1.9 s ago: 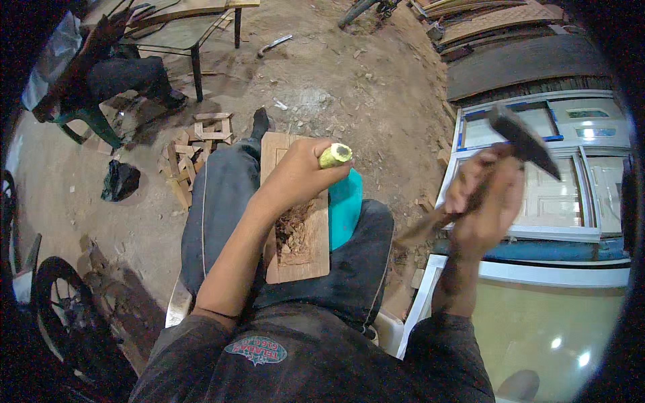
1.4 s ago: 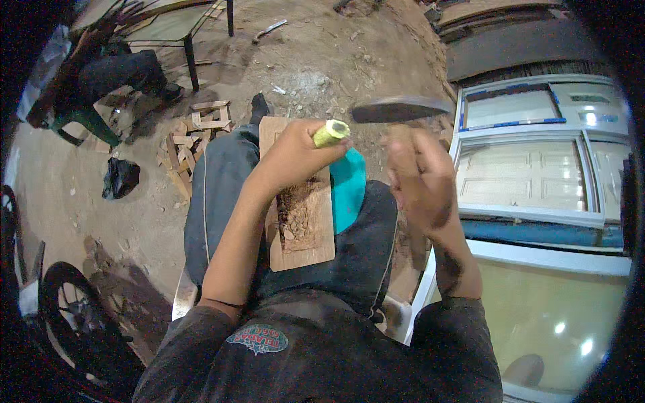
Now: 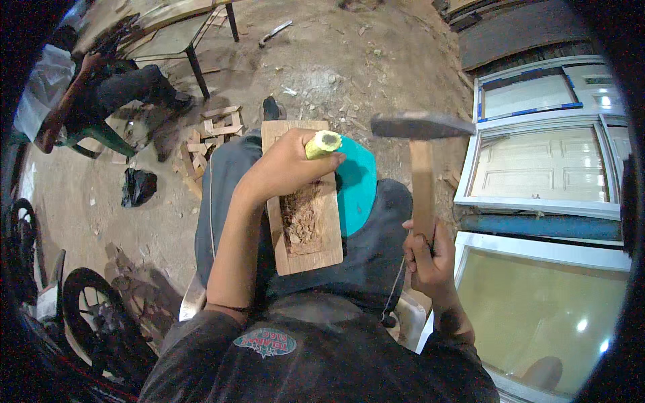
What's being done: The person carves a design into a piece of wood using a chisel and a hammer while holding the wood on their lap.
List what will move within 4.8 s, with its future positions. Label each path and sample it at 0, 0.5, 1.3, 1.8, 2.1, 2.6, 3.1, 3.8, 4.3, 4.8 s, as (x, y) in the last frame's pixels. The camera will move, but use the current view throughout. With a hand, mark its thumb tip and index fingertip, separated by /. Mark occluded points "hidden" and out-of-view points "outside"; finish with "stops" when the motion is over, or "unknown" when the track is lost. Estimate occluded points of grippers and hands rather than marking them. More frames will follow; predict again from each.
wooden-handled hammer: (422, 171) (404, 175) (395, 174) (481, 152) (396, 173) (429, 156) (424, 168) (475, 181) (425, 171) (494, 160)
left hand: (340, 162)/(328, 163) (342, 164)/(332, 165) (341, 161)/(331, 161) (342, 162)/(333, 157) (341, 159)/(328, 159) (343, 160)/(335, 154) (339, 159)/(328, 157) (338, 160)/(326, 158) (339, 159)/(325, 157) (339, 153)/(329, 150)
right hand: (413, 236)/(406, 227) (413, 236)/(411, 228) (403, 232)/(412, 211) (446, 222)/(440, 214) (400, 236)/(408, 228) (423, 230)/(427, 211) (403, 230)/(401, 222) (445, 217)/(426, 202) (404, 218)/(398, 205) (446, 184)/(431, 172)

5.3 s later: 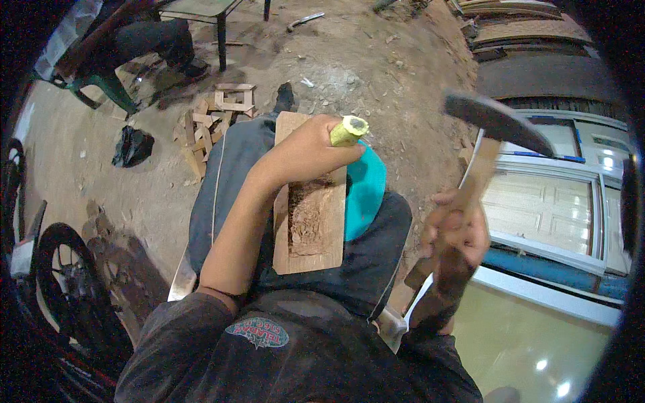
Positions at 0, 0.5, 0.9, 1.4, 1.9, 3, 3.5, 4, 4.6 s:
wooden-handled hammer: (480, 171) (537, 178) (512, 162) (465, 154) (437, 164) (428, 176) (523, 194) (546, 203) (494, 190)
yellow-handled chisel: (338, 137) (342, 135) (337, 131) (344, 142) (324, 135) (332, 151) (333, 149) (331, 144) (336, 143)
left hand: (363, 153)/(352, 152) (365, 153)/(353, 149) (361, 147)/(349, 147) (363, 157)/(353, 154) (353, 151)/(336, 152) (359, 164)/(344, 161) (357, 163)/(345, 158) (353, 156)/(344, 153) (360, 159)/(351, 154)
right hand: (455, 212)/(441, 197) (523, 199)/(495, 188) (489, 190)/(471, 178) (445, 189)/(437, 188) (422, 202)/(416, 205) (420, 219)/(417, 216) (510, 230)/(481, 192) (539, 228)/(512, 189) (473, 216)/(458, 198)

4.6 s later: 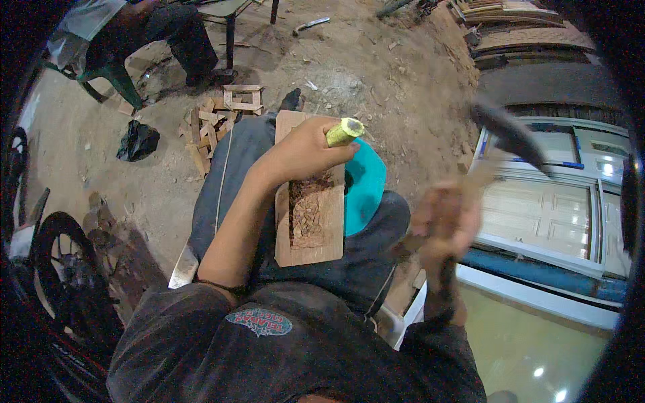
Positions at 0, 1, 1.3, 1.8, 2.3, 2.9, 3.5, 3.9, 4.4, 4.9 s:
wooden-handled hammer: (482, 176) (400, 161) (504, 187) (410, 163) (403, 159) (502, 166) (486, 169) (516, 176) (502, 180) (371, 209)
yellow-handled chisel: (335, 138) (330, 142) (333, 139) (333, 139) (333, 138) (330, 138) (327, 138) (327, 140) (310, 127) (286, 124)
left hand: (357, 152)/(348, 149) (349, 156)/(343, 149) (353, 155)/(346, 148) (354, 155)/(347, 150) (352, 156)/(345, 150) (347, 155)/(341, 148) (346, 154)/(338, 147) (345, 156)/(341, 148) (339, 143)/(329, 137) (312, 111)/(301, 113)
right hand: (463, 200)/(449, 185) (399, 194)/(405, 190) (481, 204)/(466, 192) (433, 184)/(425, 190) (409, 187)/(411, 191) (487, 182)/(469, 181) (465, 186)/(444, 181) (498, 190)/(476, 184) (485, 196)/(469, 194) (369, 231)/(364, 237)

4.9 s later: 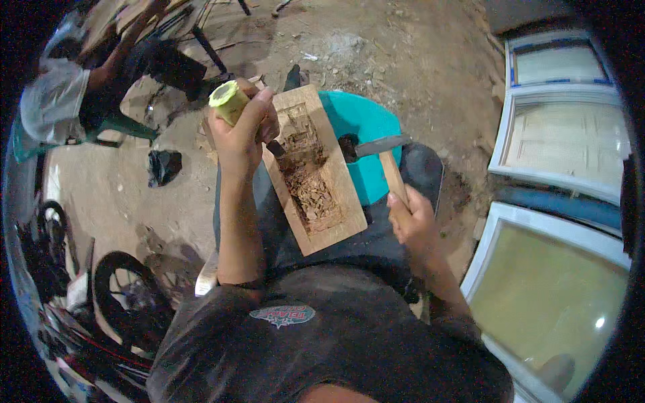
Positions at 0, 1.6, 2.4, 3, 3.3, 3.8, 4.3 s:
wooden-handled hammer: (390, 171) (385, 171) (445, 40) (345, 91) (376, 41) (318, 106) (446, 64)
yellow-handled chisel: (244, 116) (265, 117) (265, 106) (283, 117) (275, 113) (287, 116) (259, 115)
left hand: (265, 91)/(257, 98) (295, 102)/(286, 104) (290, 97)/(287, 107) (305, 110)/(302, 111) (301, 109)/(295, 115) (308, 108)/(306, 115) (286, 104)/(283, 115)
right hand: (391, 197)/(390, 204) (392, 190)/(403, 200) (436, 83)/(389, 68) (363, 127)/(384, 127) (359, 118)/(374, 106) (349, 138)/(365, 117) (442, 105)/(432, 117)

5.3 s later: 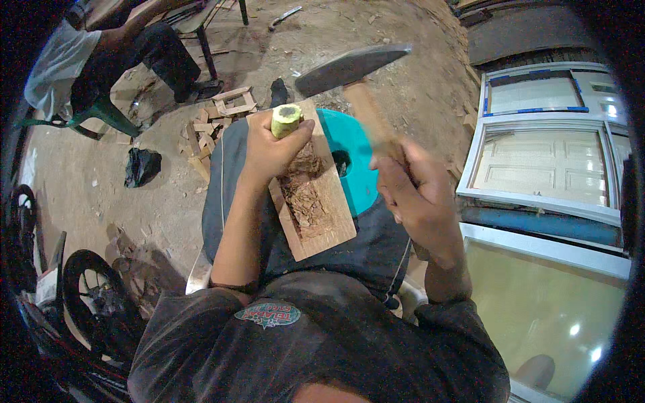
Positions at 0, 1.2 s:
wooden-handled hammer: (370, 116) (327, 140)
yellow-handled chisel: (284, 127) (248, 155)
left hand: (311, 124)/(300, 132) (271, 135)/(266, 146)
right hand: (384, 159)/(376, 151) (325, 173)/(338, 157)

